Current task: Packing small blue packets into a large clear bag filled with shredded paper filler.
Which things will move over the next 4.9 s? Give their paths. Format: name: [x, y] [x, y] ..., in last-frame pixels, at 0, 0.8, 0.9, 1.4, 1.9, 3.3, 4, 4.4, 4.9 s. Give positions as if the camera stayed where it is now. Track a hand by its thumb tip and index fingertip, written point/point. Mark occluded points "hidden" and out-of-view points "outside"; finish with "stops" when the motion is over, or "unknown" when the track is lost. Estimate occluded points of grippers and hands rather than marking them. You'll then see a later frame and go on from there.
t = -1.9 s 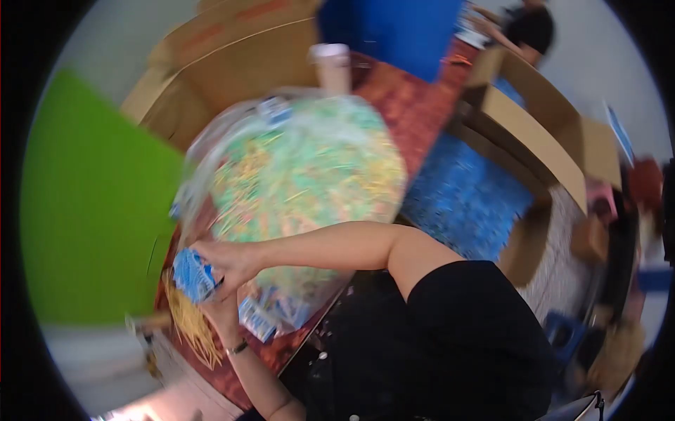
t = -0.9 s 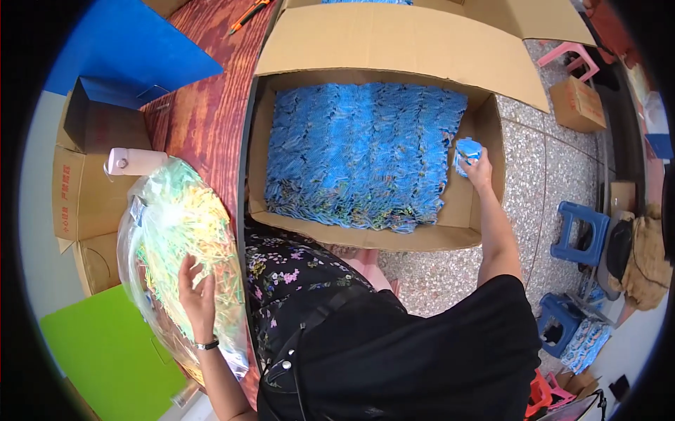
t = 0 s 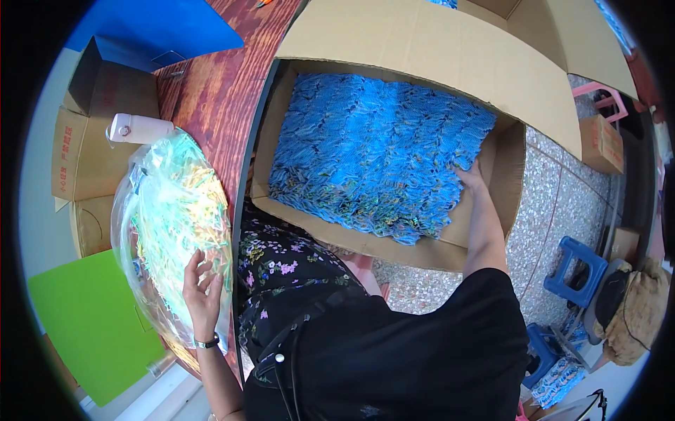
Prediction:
small blue and white packet: [211, 344] [211, 344] [211, 344] [211, 344] [215, 334] [197, 338] [192, 333] [187, 331] [190, 327]
handful of pastel straws: hidden hidden hidden hidden hidden hidden [146, 243] [149, 252] [144, 262]
left hand: [217, 276]/[196, 251] [155, 350]/[141, 349] [156, 363]/[146, 363] [208, 349]/[202, 347] [231, 338]/[223, 336] [203, 334]/[208, 341] [201, 329]/[204, 338] [197, 327]/[201, 334] [202, 324]/[199, 322]
right hand: [453, 166]/[471, 152] [479, 140]/[491, 144] [456, 116]/[464, 111] [176, 341]/[172, 341] [212, 324]/[204, 321] [140, 253]/[142, 255] [150, 243]/[150, 245] [151, 261]/[151, 251] [140, 269]/[148, 265]

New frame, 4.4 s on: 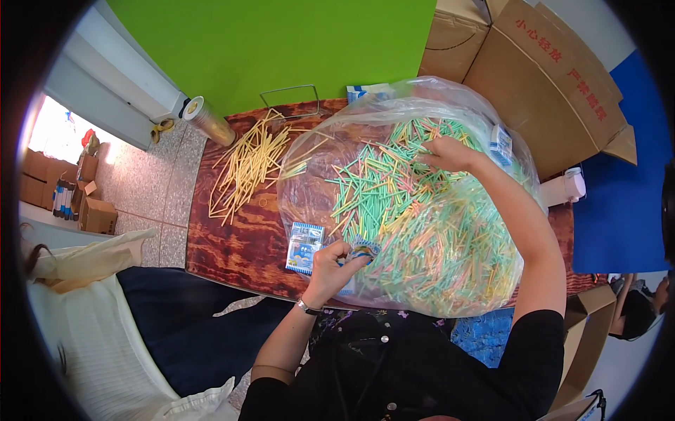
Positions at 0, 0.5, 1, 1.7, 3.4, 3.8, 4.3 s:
small blue and white packet: [363, 253] [361, 246] [404, 205] [367, 226] [323, 164] [311, 157] [308, 160]
small blue and white packet: [339, 277] [339, 277] [339, 277] [339, 277] [339, 277] [335, 262] [351, 238]
handful of pastel straws: [430, 158] [435, 166] [423, 227] [379, 226] hidden hidden hidden
left hand: [365, 259]/[350, 261] [359, 255]/[357, 248] [401, 214]/[405, 201] [372, 231]/[358, 225] [315, 173]/[313, 174] [304, 160]/[297, 157] [348, 241]/[343, 244]
right hand: [420, 160]/[429, 158] [426, 157]/[423, 164] [408, 223]/[405, 225] [396, 234]/[372, 198] [358, 197]/[355, 187] [347, 250]/[343, 236] [361, 228]/[356, 217]

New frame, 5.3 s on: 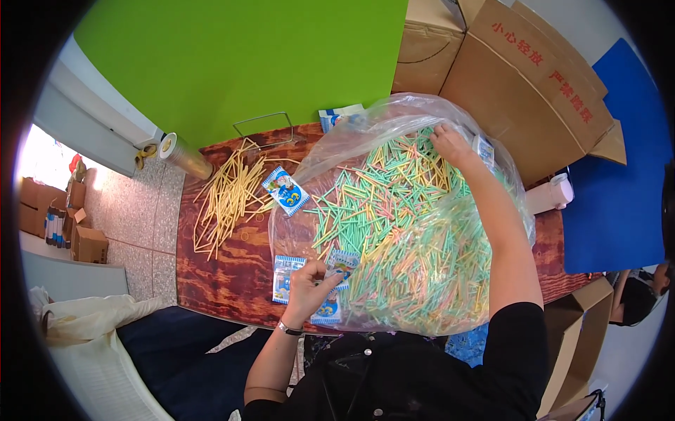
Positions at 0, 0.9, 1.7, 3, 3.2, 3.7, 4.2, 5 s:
small blue and white packet: [341, 265] [348, 254] [368, 218] [364, 246] [351, 253] [334, 232] [294, 199] [293, 203]
small blue and white packet: [327, 305] [327, 305] [327, 305] [327, 305] [327, 305] [327, 305] [327, 305] [345, 270]
handful of pastel straws: hidden [441, 180] [431, 208] [378, 241] [365, 251] hidden hidden hidden
left hand: [338, 276]/[328, 277] [347, 260]/[342, 262] [369, 216]/[370, 213] [357, 251]/[345, 248] [357, 255]/[346, 248] [332, 241]/[327, 230] [293, 208]/[281, 204] [338, 272]/[336, 272]
right hand: [437, 144]/[435, 141] [436, 175]/[433, 175] [425, 203]/[429, 207] [397, 245]/[398, 233] [386, 258]/[379, 233] [352, 235]/[332, 213] [326, 272]/[327, 254] [347, 269]/[345, 260]

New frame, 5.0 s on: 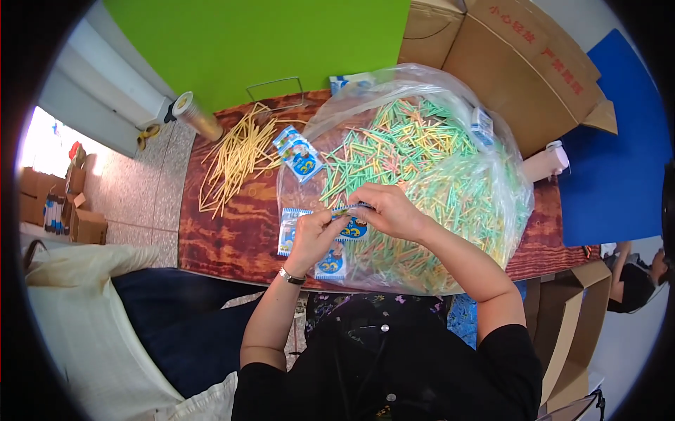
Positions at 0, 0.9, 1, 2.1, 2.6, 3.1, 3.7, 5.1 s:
small blue and white packet: [351, 222] [354, 223] [356, 221] [410, 191] [404, 212] [374, 203] [367, 211] [358, 209]
handful of pastel straws: hidden hidden hidden hidden [413, 177] [407, 194] [374, 206] [364, 204]
left hand: [345, 221]/[342, 223] [356, 225]/[343, 231] [357, 225]/[344, 231] [411, 183]/[416, 177] [397, 208]/[404, 199] [362, 211]/[358, 205] [361, 217]/[359, 204] [361, 221]/[349, 209]
right hand: [355, 213]/[353, 204] [446, 143]/[446, 133] [449, 140]/[446, 134] [412, 206]/[400, 200] [406, 179]/[396, 173] [415, 207]/[419, 198] [397, 208]/[389, 182] [410, 167]/[397, 133]

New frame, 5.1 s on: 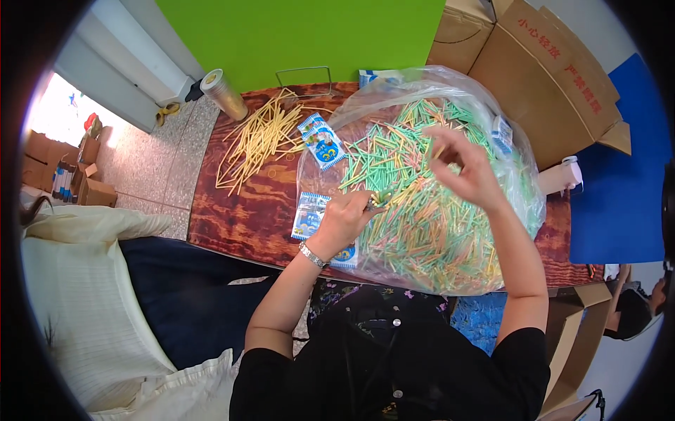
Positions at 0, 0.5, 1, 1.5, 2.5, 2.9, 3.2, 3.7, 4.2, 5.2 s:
small blue and white packet: [378, 200] [374, 203] [364, 191] [350, 170] [328, 145] stops
small blue and white packet: [345, 253] [345, 253] [345, 253] [345, 253] [345, 253] [340, 242] [344, 230] [375, 208] [363, 211] [378, 213]
left hand: [379, 212]/[369, 199] [380, 215]/[369, 202] [366, 210]/[358, 177] [337, 173]/[339, 165] [323, 142]/[316, 145] [322, 175]/[317, 164] [342, 224]/[339, 214] [370, 219]/[356, 219] [356, 228]/[356, 220] [370, 232]/[371, 219]
right hand: [434, 163]/[426, 129] [400, 188]/[385, 174] [386, 186]/[379, 179] [361, 156]/[356, 149] [349, 228]/[353, 213] [352, 224]/[356, 216] [358, 218]/[357, 210] [377, 213]/[369, 200] [465, 121]/[457, 112] [447, 150]/[435, 152]

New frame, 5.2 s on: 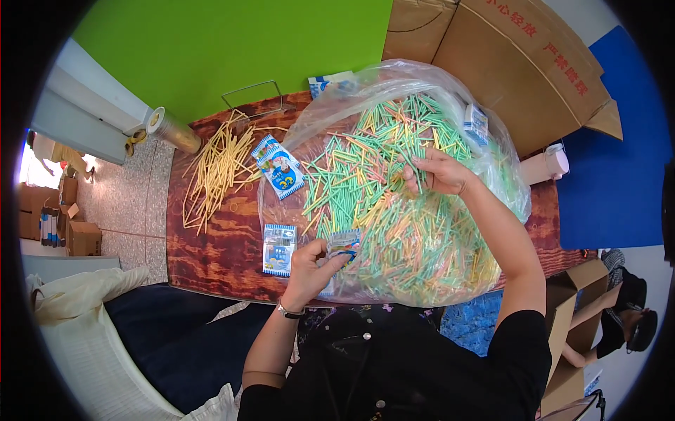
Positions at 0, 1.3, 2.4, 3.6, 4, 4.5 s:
small blue and white packet: [343, 245] [342, 253] [343, 255] [348, 253] [338, 236] [316, 217]
handful of pastel straws: [415, 172] [429, 152] hidden [369, 240] [348, 224] hidden
left hand: [341, 258]/[340, 244] [346, 263]/[343, 251] [346, 266]/[344, 252] [339, 253]/[340, 245] [341, 243]/[333, 228] [308, 230]/[307, 213]
right hand: [414, 158]/[401, 160] [429, 159]/[430, 148] [451, 193]/[454, 193] [388, 240]/[397, 227] [375, 245]/[352, 213] [341, 208]/[337, 200]

